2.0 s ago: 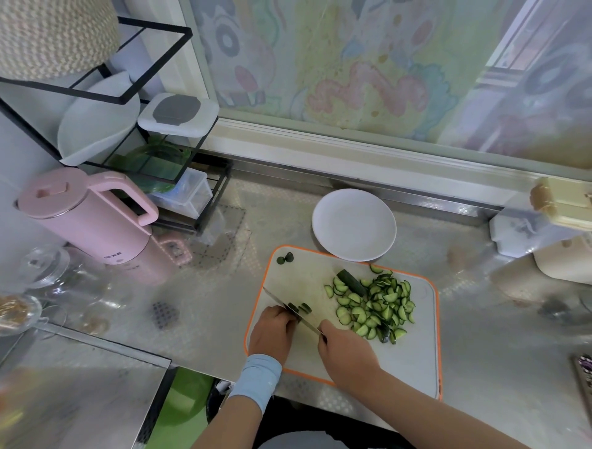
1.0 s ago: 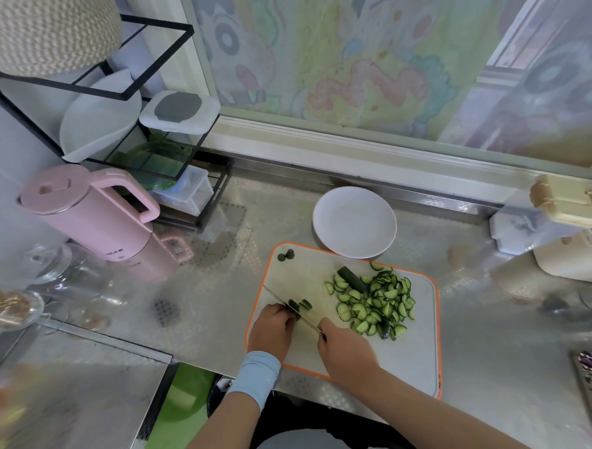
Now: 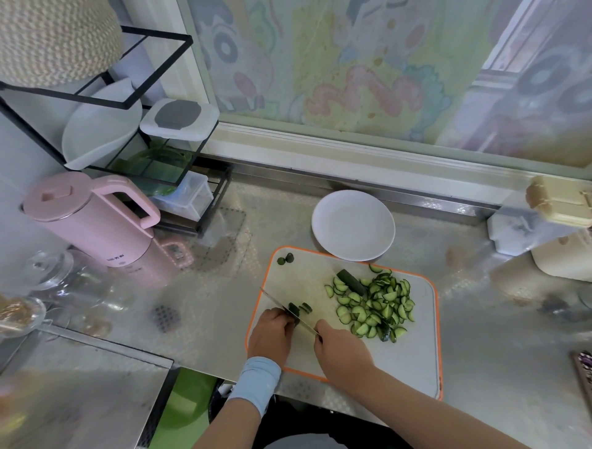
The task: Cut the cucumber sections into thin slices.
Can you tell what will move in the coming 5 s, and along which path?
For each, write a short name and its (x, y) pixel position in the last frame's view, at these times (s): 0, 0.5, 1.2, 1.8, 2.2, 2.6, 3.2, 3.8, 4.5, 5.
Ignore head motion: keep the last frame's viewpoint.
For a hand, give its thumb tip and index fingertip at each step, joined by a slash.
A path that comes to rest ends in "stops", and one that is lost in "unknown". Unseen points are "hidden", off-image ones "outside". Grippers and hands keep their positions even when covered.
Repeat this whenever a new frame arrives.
steel cleaver with black handle: (290, 312) (284, 309) (288, 313) (290, 317) (277, 307) (283, 314) (273, 306) (290, 322) (280, 313) (282, 314)
left hand: (291, 321)/(294, 320) (289, 325)/(293, 324) (290, 326)/(293, 324) (286, 322)/(290, 320) (287, 326)/(291, 324) stops
right hand: (319, 333)/(324, 338) (311, 329)/(315, 332) (314, 332)/(318, 335) (319, 340)/(323, 344) (304, 328)/(308, 330) (311, 336)/(316, 338) (299, 327)/(303, 330) (322, 344)/(326, 349) (308, 337)/(313, 339) (309, 336)/(312, 341)

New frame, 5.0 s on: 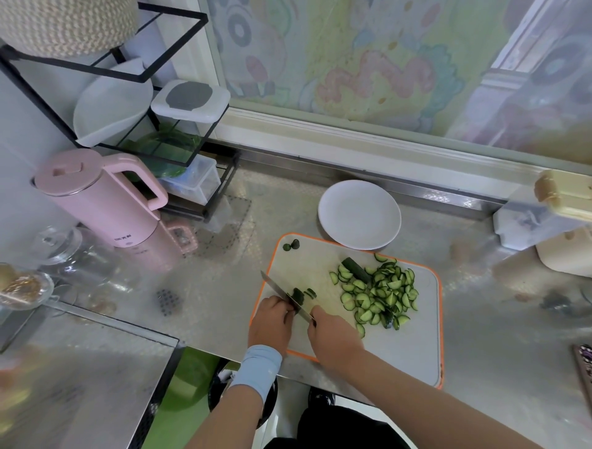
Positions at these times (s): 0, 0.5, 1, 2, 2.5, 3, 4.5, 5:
right hand: (313, 320)/(317, 324) (318, 325)/(323, 329) (313, 321)/(316, 326) (308, 321)/(312, 325) (318, 330)/(324, 335) (305, 318)/(308, 320) (313, 327)/(319, 334) (306, 321)/(310, 326)

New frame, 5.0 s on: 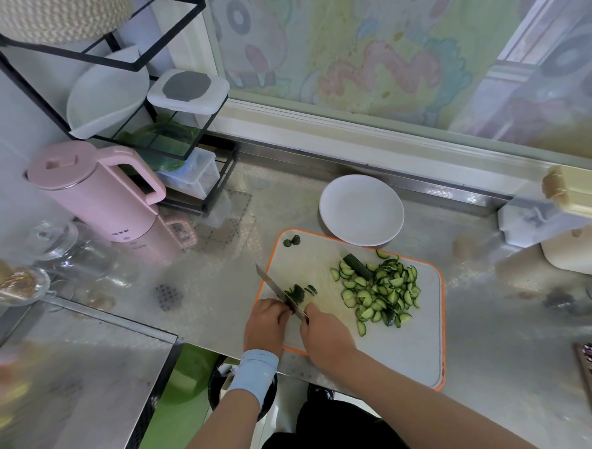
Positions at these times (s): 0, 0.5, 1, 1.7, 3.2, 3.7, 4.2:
steel cleaver with black handle: (281, 293) (286, 298) (287, 300) (281, 293) (327, 286) (347, 295) (360, 290)
small bunch of cucumber slices: (299, 293) (299, 293) (299, 293) (299, 293) (327, 277) (352, 274) (359, 269)
left hand: (287, 311)/(289, 315) (285, 313)/(287, 314) (285, 314)/(287, 313) (285, 313)/(288, 314) (332, 282)/(337, 274) (353, 265)/(353, 264) (336, 270)/(353, 268)
right hand: (306, 318)/(310, 324) (312, 323)/(318, 330) (314, 324)/(320, 331) (306, 319)/(311, 324) (345, 296)/(349, 287) (370, 307)/(370, 297) (391, 295)/(387, 288)

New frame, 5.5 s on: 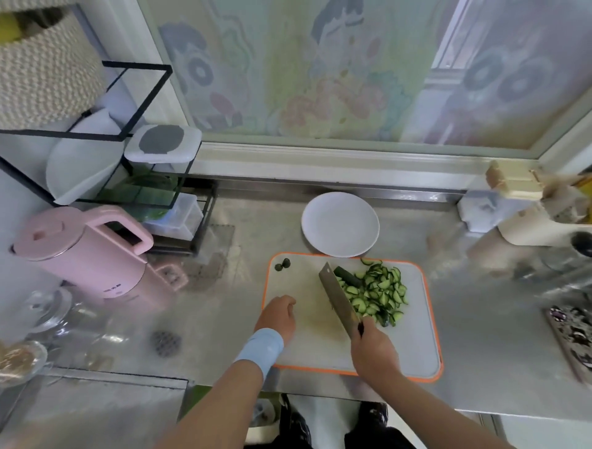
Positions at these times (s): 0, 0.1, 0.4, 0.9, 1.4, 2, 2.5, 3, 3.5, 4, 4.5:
steel cleaver with black handle: (339, 300) (339, 299) (364, 263) (375, 248) (340, 258) (311, 299) (302, 300) (303, 306) (303, 300) (304, 312) (298, 302)
dark green cucumber section: (349, 277) (349, 277) (349, 277) (349, 271) (318, 286) (298, 315) (300, 309) stops
left hand: (288, 305)/(295, 300) (293, 303)/(301, 296) (322, 274)/(330, 268) (364, 281)/(350, 265) (323, 285)/(326, 282) (293, 318)/(297, 307) (302, 313)/(305, 306) (302, 313)/(305, 317) (303, 315)/(305, 311) (302, 320)/(306, 315) (303, 314)/(305, 310)
right hand: (357, 328)/(361, 335) (356, 327)/(363, 337) (381, 289)/(381, 300) (395, 274)/(399, 283) (363, 283)/(369, 292) (338, 319)/(329, 313) (325, 316)/(317, 305) (337, 325)/(325, 310) (334, 321)/(323, 313) (335, 326)/(324, 309) (330, 320)/(320, 312)

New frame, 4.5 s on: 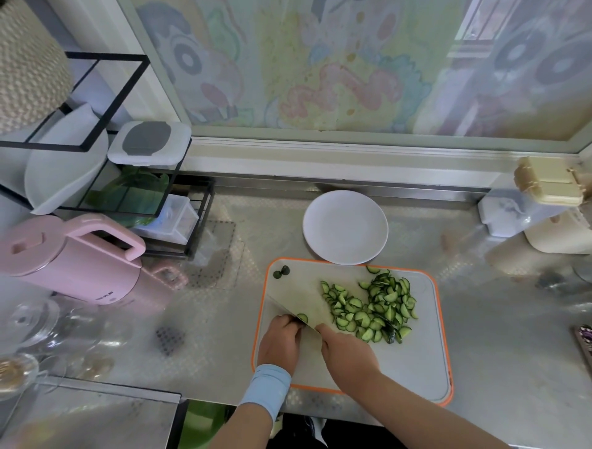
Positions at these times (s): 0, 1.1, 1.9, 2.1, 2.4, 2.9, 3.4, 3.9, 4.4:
steel cleaver with black handle: (294, 317) (288, 316) (291, 317) (294, 321) (302, 325) (291, 319) (302, 328) (294, 323) (294, 324)
right hand: (328, 339)/(318, 328) (321, 335)/(312, 327) (326, 339)/(316, 331) (329, 342)/(318, 331) (335, 346)/(325, 336) (329, 343)/(317, 332) (334, 350)/(326, 340) (327, 345)/(316, 334) (331, 346)/(321, 337)

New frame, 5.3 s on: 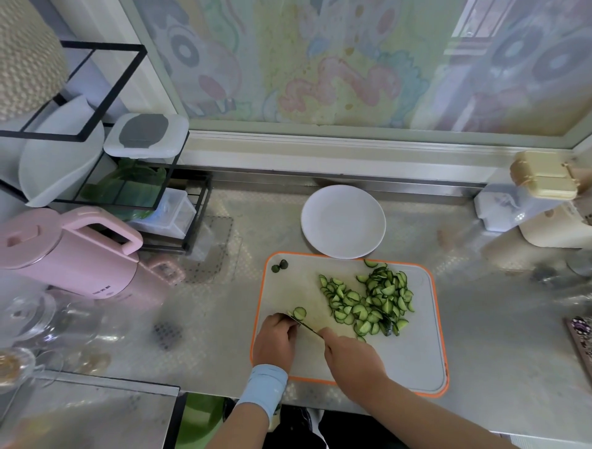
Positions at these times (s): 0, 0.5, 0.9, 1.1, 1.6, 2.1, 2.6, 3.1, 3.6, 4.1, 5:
steel cleaver with black handle: (297, 321) (292, 319) (294, 321) (286, 316) (295, 323) (286, 317) (296, 324) (290, 322) (286, 320) (296, 326) (296, 327)
right hand: (332, 343)/(323, 334) (327, 340)/(318, 332) (329, 343)/(321, 336) (323, 338)/(313, 331) (330, 344)/(321, 335) (321, 338)/(312, 332) (328, 345)/(320, 336) (324, 343)/(316, 335) (324, 343)/(316, 337) (328, 347)/(320, 336) (329, 347)/(320, 337)

